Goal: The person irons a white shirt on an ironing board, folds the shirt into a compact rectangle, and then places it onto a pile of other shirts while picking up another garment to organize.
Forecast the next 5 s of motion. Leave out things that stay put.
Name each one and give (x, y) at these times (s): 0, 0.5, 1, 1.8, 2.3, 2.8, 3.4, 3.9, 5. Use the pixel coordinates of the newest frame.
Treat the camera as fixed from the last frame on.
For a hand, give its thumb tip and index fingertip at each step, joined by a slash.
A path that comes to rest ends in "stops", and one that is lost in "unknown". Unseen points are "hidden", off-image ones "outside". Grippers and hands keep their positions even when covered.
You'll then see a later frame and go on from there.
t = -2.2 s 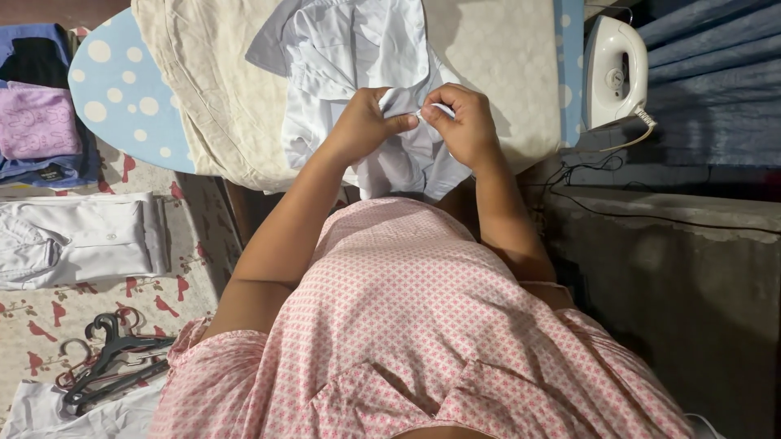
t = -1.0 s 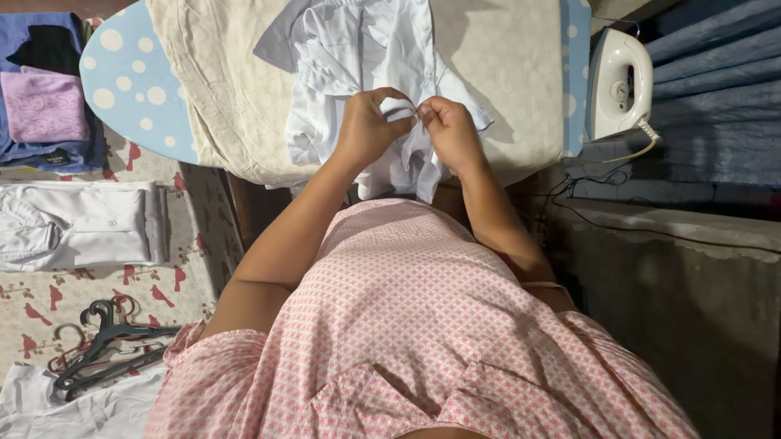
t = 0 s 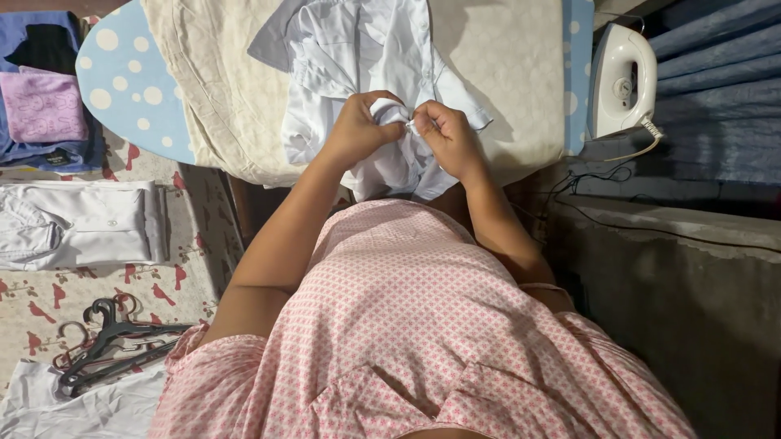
white collared shirt: (369, 78) (371, 80) (396, 103) (382, 84) (373, 66) (371, 66) (427, 89) (510, 151) (456, 169)
left hand: (403, 129)/(405, 113) (399, 131)/(397, 118) (308, 123)/(308, 124) (367, 107)/(353, 66) (347, 76)/(335, 47) (293, 12)/(273, 9) (375, 69)/(401, 25) (433, 102)/(428, 89) (348, 140)/(338, 132)
right hand: (416, 114)/(417, 123) (413, 117)/(414, 118) (591, 67)/(590, 65) (381, 114)/(386, 74) (375, 110)/(380, 70) (372, 104)/(380, 63) (402, 96)/(404, 73) (643, 139)/(630, 111) (590, 127)/(580, 120)

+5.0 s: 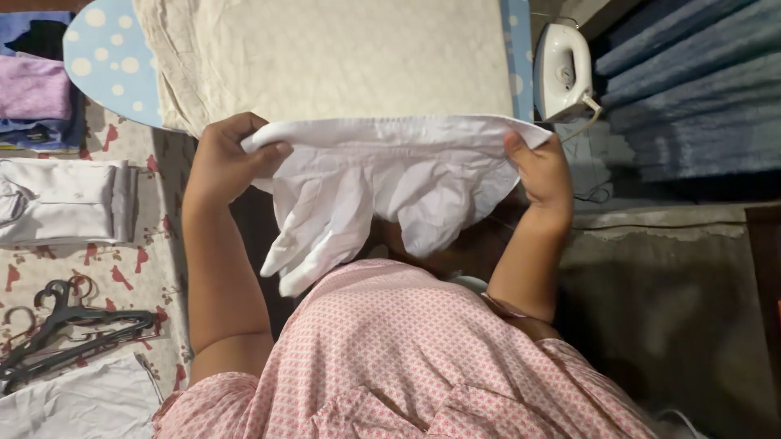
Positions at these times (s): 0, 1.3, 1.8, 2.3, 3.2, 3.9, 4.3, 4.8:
white collared shirt: (390, 177) (341, 100) (332, 102) (322, 111) (324, 121) (298, 116) (312, 136) (312, 136)
white electric iron: (563, 71) (563, 71) (563, 71) (563, 71) (563, 71) (563, 71) (563, 71) (564, 121)
left hand: (285, 150)/(276, 142) (245, 20)/outside (231, 19)/(224, 4) (319, 61)/(310, 29) (246, 40)/(235, 8) (364, 63)/(339, 25) (441, 91)/(430, 50) (549, 148)/(568, 129)
right hand: (509, 137)/(504, 132) (425, 32)/(436, 45) (407, 40)/(423, 29) (322, 68)/(324, 35) (267, 74)/(252, 30) (347, 68)/(345, 31) (443, 88)/(457, 50) (573, 125)/(594, 110)

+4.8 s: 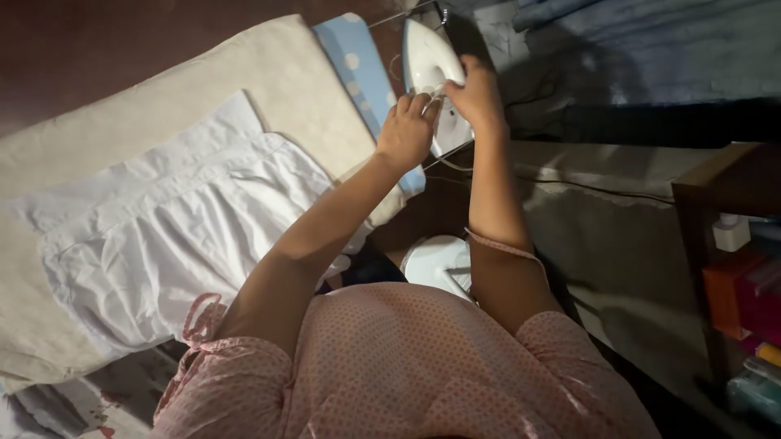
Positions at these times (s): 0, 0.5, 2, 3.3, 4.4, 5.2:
left hand: (431, 124)/(439, 98) (452, 102)/(457, 80) (450, 84)/(453, 76) (447, 86)/(450, 75) (447, 95)/(450, 81) (385, 113)/(371, 56)
right hand: (447, 84)/(460, 60) (454, 66)/(463, 62) (455, 65)/(471, 81) (454, 62)/(472, 81) (453, 61)/(472, 77) (418, 58)/(436, 56)

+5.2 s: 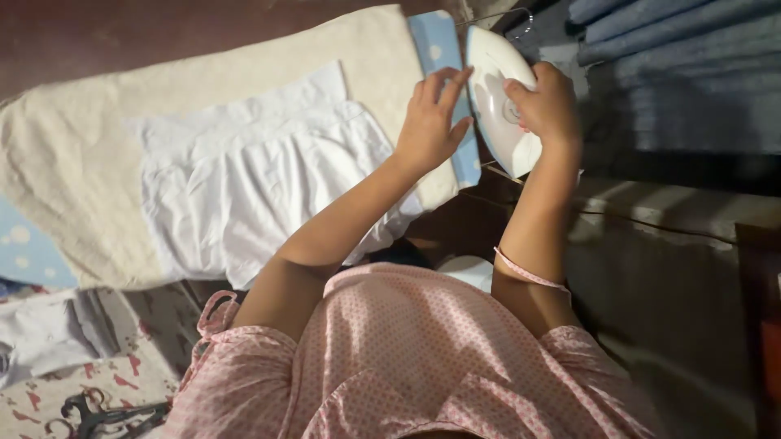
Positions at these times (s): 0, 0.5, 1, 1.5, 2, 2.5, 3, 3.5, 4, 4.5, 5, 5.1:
white collared shirt: (262, 177) (262, 177) (282, 166) (285, 167) (285, 154) (282, 147) (275, 159) (278, 164) (289, 159) stops
white electric iron: (504, 100) (325, 98) (244, 106) (208, 107) (310, 74) (340, 69) (244, 106) (196, 122) (293, 85) (349, 78) (256, 94) (244, 99)
left hand: (465, 126)/(469, 73) (279, 125)/(228, 89) (209, 142)/(164, 134) (214, 157)/(173, 143) (286, 140)/(265, 123) (290, 144)/(266, 123) (260, 162)/(233, 145) (242, 168)/(214, 152) (278, 152)/(254, 131) (285, 156)/(263, 131) (277, 159)/(254, 141) (275, 159)/(253, 141)
right hand: (504, 84)/(519, 86) (320, 99)/(327, 72) (242, 102)/(234, 84) (208, 95)/(196, 84) (315, 59)/(304, 51) (351, 62)/(337, 51) (251, 94)/(239, 85) (203, 106)/(189, 98) (301, 69)/(290, 60) (364, 69)/(350, 57) (264, 81)/(255, 71) (252, 85)/(241, 75)

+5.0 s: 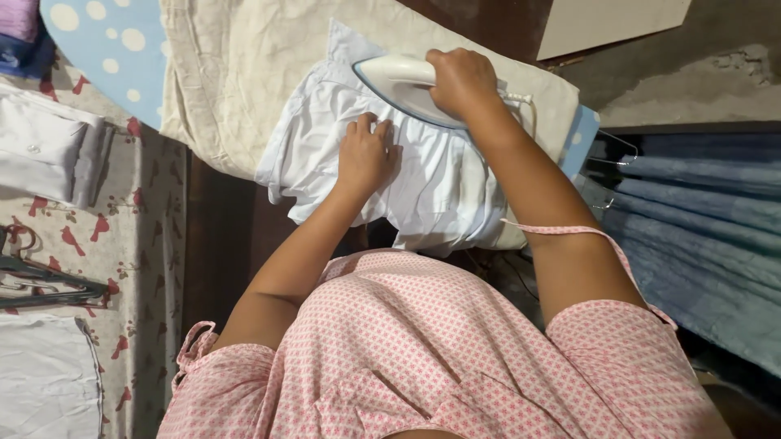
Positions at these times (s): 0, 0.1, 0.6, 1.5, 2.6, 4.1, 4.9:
white electric iron: (419, 88) (405, 84) (365, 72) (510, 135) (365, 76) (486, 130) (408, 94)
left hand: (396, 150)/(389, 123) (394, 149)/(388, 123) (383, 149)/(376, 122) (392, 152)/(386, 114) (377, 149)/(365, 119) (364, 134)/(360, 100) (374, 158)/(364, 131)
right hand: (434, 84)/(433, 70) (422, 78)/(419, 64) (385, 69)/(377, 52) (523, 138)/(522, 120) (382, 68)/(376, 51) (506, 132)/(498, 120) (429, 90)/(421, 76)

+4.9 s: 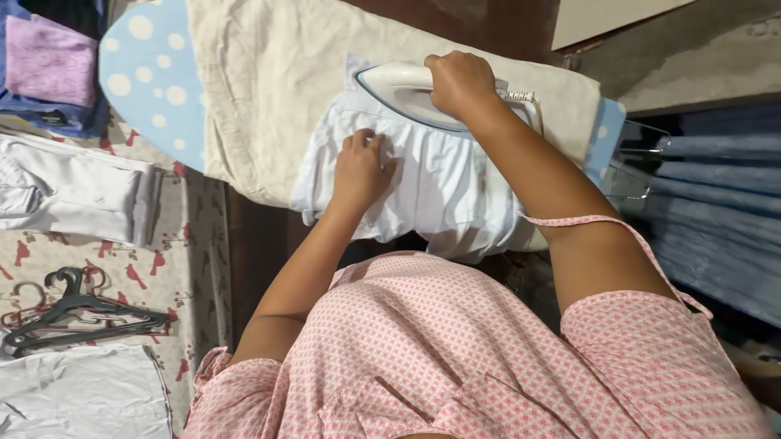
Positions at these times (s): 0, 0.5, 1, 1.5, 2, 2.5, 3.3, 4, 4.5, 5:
white electric iron: (421, 95) (395, 86) (441, 106) (513, 129) (471, 125) (403, 108) (417, 112) (509, 135) (471, 115) (394, 96)
left hand: (393, 162)/(381, 137) (387, 160)/(376, 135) (406, 160)/(396, 131) (418, 162)/(410, 135) (402, 167)/(394, 138) (379, 162)/(367, 142) (389, 165)/(379, 143) (410, 172)/(405, 149) (395, 169)/(388, 145) (374, 165)/(363, 143)
right hand: (442, 88)/(433, 75) (411, 76)/(403, 64) (463, 98)/(454, 83) (532, 128)/(528, 110) (494, 125)/(485, 115) (423, 98)/(413, 88) (437, 102)/(427, 92) (527, 134)/(521, 116) (494, 112)/(487, 102) (412, 85)/(404, 76)

